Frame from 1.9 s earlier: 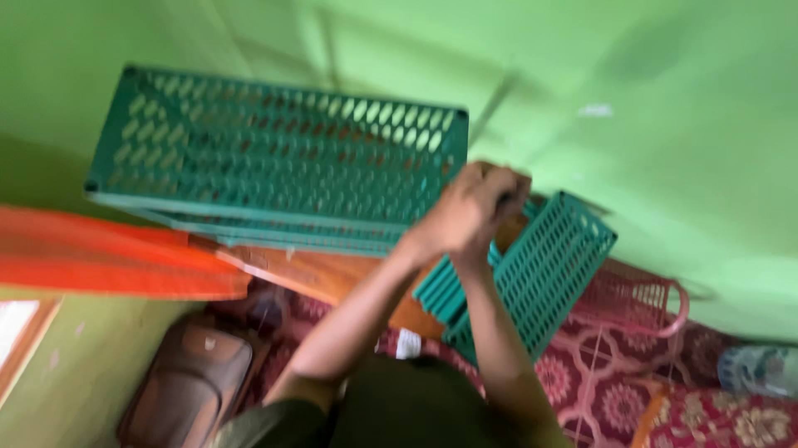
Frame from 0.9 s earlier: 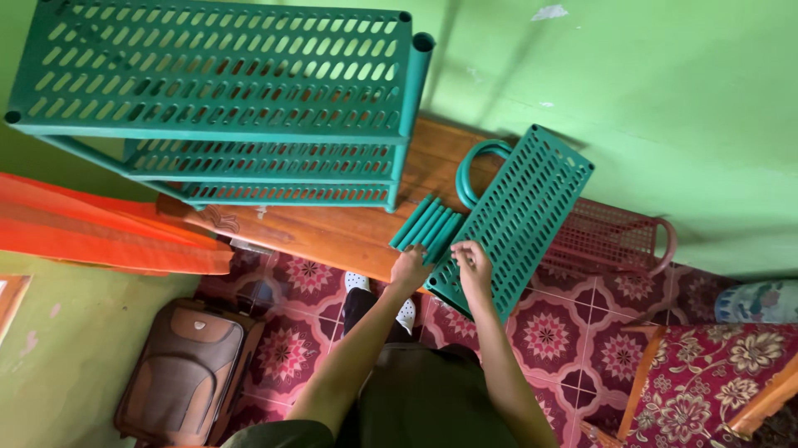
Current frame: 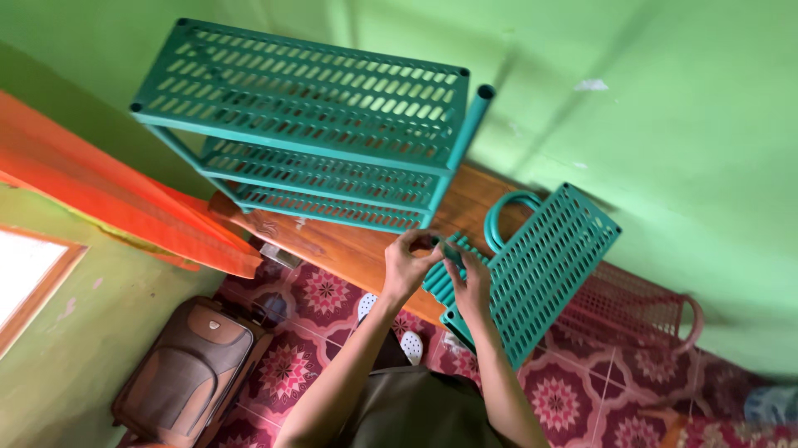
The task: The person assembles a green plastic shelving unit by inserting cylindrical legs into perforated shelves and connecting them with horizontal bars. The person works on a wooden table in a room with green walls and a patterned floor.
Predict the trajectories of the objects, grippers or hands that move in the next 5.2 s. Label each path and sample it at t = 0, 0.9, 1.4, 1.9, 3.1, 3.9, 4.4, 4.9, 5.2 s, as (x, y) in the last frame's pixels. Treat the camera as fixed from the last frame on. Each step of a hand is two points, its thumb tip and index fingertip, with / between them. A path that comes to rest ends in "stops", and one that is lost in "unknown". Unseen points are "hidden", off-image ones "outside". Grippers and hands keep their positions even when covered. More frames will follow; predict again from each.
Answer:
green three-tier shelving unit: (309, 131) (309, 131) (309, 131) (309, 131) (300, 119) (340, 112) (361, 102) stops
green plastic tube leg: (469, 128) (469, 128) (469, 128) (469, 128) (452, 144) (522, 103) (533, 85) stops
green plastic tube leg: (449, 253) (359, 12) outside (464, 8) (474, 26) outside stops
left hand: (439, 246)/(435, 234) outside outside outside (365, 115)/(363, 111) (361, 181)/(368, 188) (397, 191)/(401, 194) (405, 269)/(397, 260) (400, 257)/(391, 250)
right hand: (445, 259)/(451, 243) (468, 93)/(469, 87) (461, 75)/(459, 57) (460, 70)/(457, 60) (458, 125)/(453, 118) (458, 170)/(470, 160) (470, 206)/(475, 198) (445, 254)/(443, 251) (439, 258)/(438, 253)

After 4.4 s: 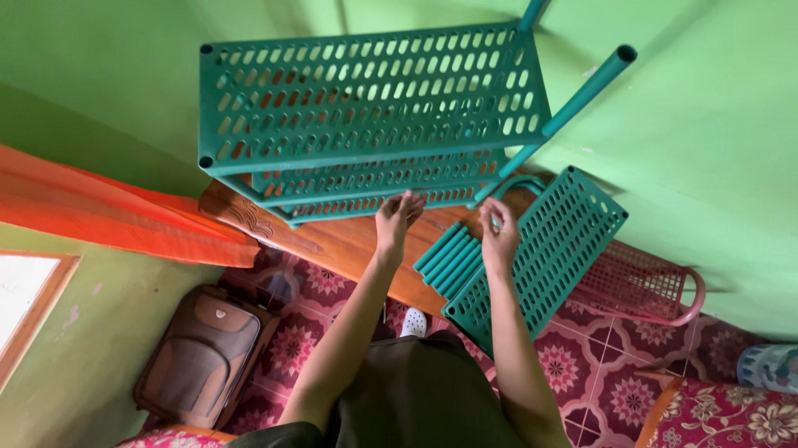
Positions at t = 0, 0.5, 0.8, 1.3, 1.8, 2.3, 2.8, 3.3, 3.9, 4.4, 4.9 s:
green plastic tube leg: (438, 245) (433, 242) (429, 242) (371, 242) (215, 184) outside outside outside outside outside outside
left hand: (407, 197)/(411, 199) (416, 270)/(408, 261) (412, 261)/(403, 254) (361, 236)/(355, 222) (203, 174)/(220, 152) outside outside outside outside outside (172, 50)/(145, 10)
right hand: (484, 211)/(488, 201) (460, 259)/(457, 255) (454, 263)/(452, 257) (375, 245)/(382, 220) (247, 199)/(252, 163) (141, 86)/(127, 70) (183, 70)/(188, 28) (180, 60)/(189, 23) (182, 48)/(195, 18) (178, 27)/(183, 9) (172, 41)/(167, 11)

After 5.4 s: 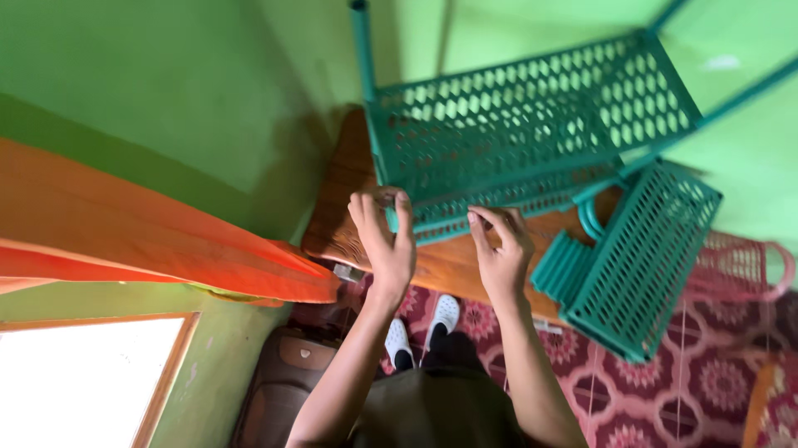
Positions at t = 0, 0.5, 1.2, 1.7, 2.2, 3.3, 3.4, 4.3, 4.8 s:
green plastic tube leg: (547, 259) (547, 259) (553, 257) (551, 266) (500, 245) (413, 159) stops
left hand: (405, 197)/(396, 195) (533, 269)/(525, 265) (541, 280)/(529, 277) (544, 267)/(533, 257) (460, 250)/(454, 241) (387, 176)/(413, 190) (388, 176)/(415, 188) (394, 175)/(421, 179) (395, 172)/(423, 186)
right hand: (471, 216)/(476, 208) (552, 275)/(557, 274) (590, 285)/(587, 280) (551, 280)/(562, 260) (482, 248)/(492, 261) (387, 145)/(412, 165) (385, 147)/(410, 166) (385, 141)/(416, 162) (387, 124)/(403, 156)

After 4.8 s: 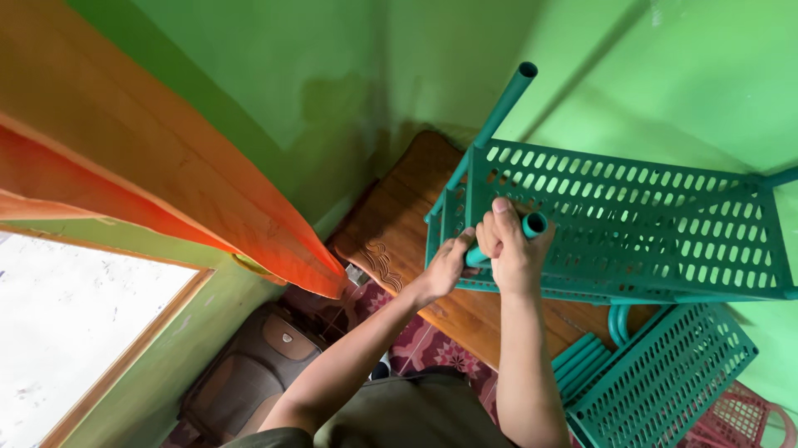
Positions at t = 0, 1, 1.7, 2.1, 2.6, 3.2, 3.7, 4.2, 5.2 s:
green three-tier shelving unit: (608, 229) (577, 232) (558, 229) (537, 221) (528, 258) (541, 293) (515, 295) (531, 301) (542, 289)
green plastic tube leg: outside outside (792, 265) (758, 221) (730, 192) (744, 218) (698, 206) (712, 210) (690, 243)
green plastic tube leg: (782, 177) outside (767, 143) (721, 105) (654, 105) (682, 121) (670, 115) (694, 136) (726, 196)
green plastic tube leg: (504, 107) (469, 84) (434, 108) (391, 156) (382, 281) (431, 395) (500, 406) outside outside
green plastic tube leg: (504, 241) (436, 202) (416, 237) (404, 290) (442, 385) outside outside outside outside
left hand: (466, 230)/(485, 251) (415, 207)/(434, 228) (429, 249)/(412, 253) (418, 281)/(400, 289) (456, 370)/(437, 359) (459, 426)/(467, 403) (518, 433)/(514, 421) (538, 429)/(533, 409) (563, 404)/(553, 390)
right hand: (499, 204)/(500, 238) (601, 280)/(600, 275) (611, 265)/(604, 258) (594, 264)/(614, 256) (588, 284)/(613, 266) (590, 334)/(629, 301) (595, 321)/(612, 282) (611, 377)/(581, 341) (644, 429)/(629, 432)

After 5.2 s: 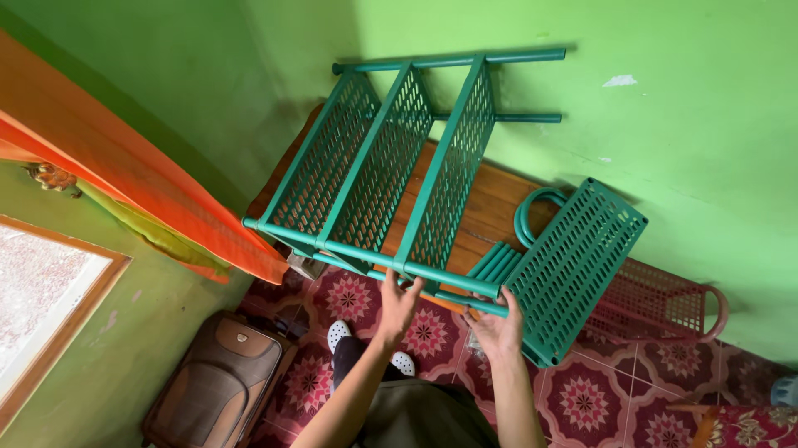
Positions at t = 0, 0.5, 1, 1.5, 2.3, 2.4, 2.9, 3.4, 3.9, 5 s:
green three-tier shelving unit: (380, 172) (379, 173) (373, 184) (358, 186) (336, 165) stops
green plastic tube leg: (529, 118) (517, 150) (499, 163) (477, 168) (450, 137) stops
green plastic tube leg: (525, 56) (533, 101) (520, 125) (497, 132) (464, 99) stops
green plastic tube leg: (453, 280) (447, 294) (444, 311) (426, 310) (404, 277) stops
green plastic tube leg: (471, 302) (444, 307) (441, 320) (424, 317) (409, 286) stops
green perforated shelf panel: (571, 270) (571, 270) (571, 270) (571, 270) (571, 270) (571, 270) (571, 270) (544, 272) (565, 263) (542, 252)
left hand: (423, 276)/(415, 268) (413, 280)/(408, 275) (415, 295)/(409, 291) (399, 298)/(393, 292) (385, 283)/(362, 273) (403, 299)/(391, 292) (479, 315)/(472, 305) (497, 285)/(477, 269) (499, 286)/(489, 278) (520, 337)/(509, 316)
right hand: (505, 287)/(494, 293) (484, 301)/(466, 305) (452, 320)/(465, 312) (432, 312)/(441, 300) (432, 287)/(431, 294) (446, 295)/(445, 303) (514, 329)/(511, 330) (552, 329)/(538, 329) (570, 323)/(557, 320) (529, 287)/(523, 277)

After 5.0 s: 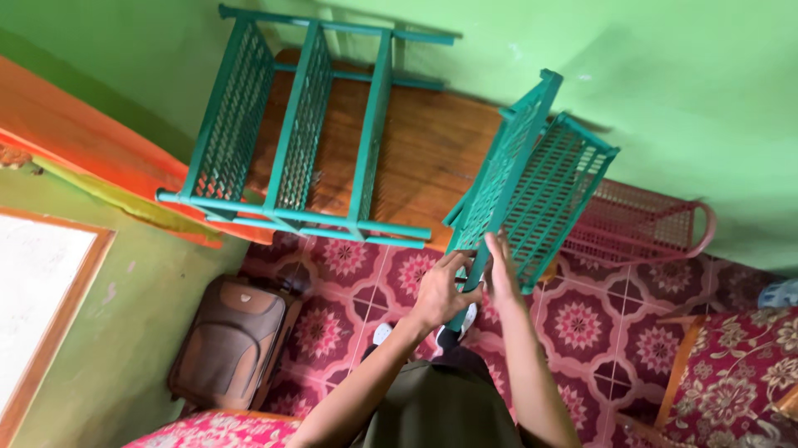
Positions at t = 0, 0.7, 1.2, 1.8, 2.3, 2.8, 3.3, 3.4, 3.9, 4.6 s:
green three-tier shelving unit: (299, 131) (299, 131) (290, 140) (264, 142) (253, 138) (253, 143) (257, 133) (255, 134) (248, 141) (250, 135)
green plastic tube leg: (418, 83) (418, 83) (416, 94) (390, 87) (376, 84) (383, 90) (385, 82) (382, 82) stops
green plastic tube leg: (424, 37) (424, 37) (422, 49) (389, 41) (375, 37) (378, 44) (382, 35) (380, 34) (368, 36) (373, 36)
green plastic tube leg: (395, 229) (395, 229) (393, 252) (373, 246) (360, 241) (360, 249) (366, 244) stops
green plastic tube leg: (394, 241) (394, 241) (388, 261) (376, 255) (363, 250) (365, 257) hidden hidden hidden hidden
green perforated shelf panel: (503, 199) (470, 206) (449, 203) (434, 179) (425, 170) (427, 159) (421, 141) (419, 139) stops
left hand: (480, 290)/(469, 269) (448, 264)/(440, 246) (358, 218)/(342, 218) (335, 210)/(328, 215) (334, 209)/(311, 193) (407, 271)/(400, 248) (406, 256)/(403, 241) (406, 254)/(401, 240) (412, 253)/(398, 230) (406, 250)/(387, 237)
right hand: (492, 237)/(488, 227) (481, 238)/(489, 215) (452, 222)/(473, 197) (437, 201)/(461, 175) (430, 197)/(450, 163) (428, 188)/(448, 156) (410, 218)/(416, 216) (411, 217)/(415, 210) (407, 213)/(417, 200) (409, 213)/(422, 197)

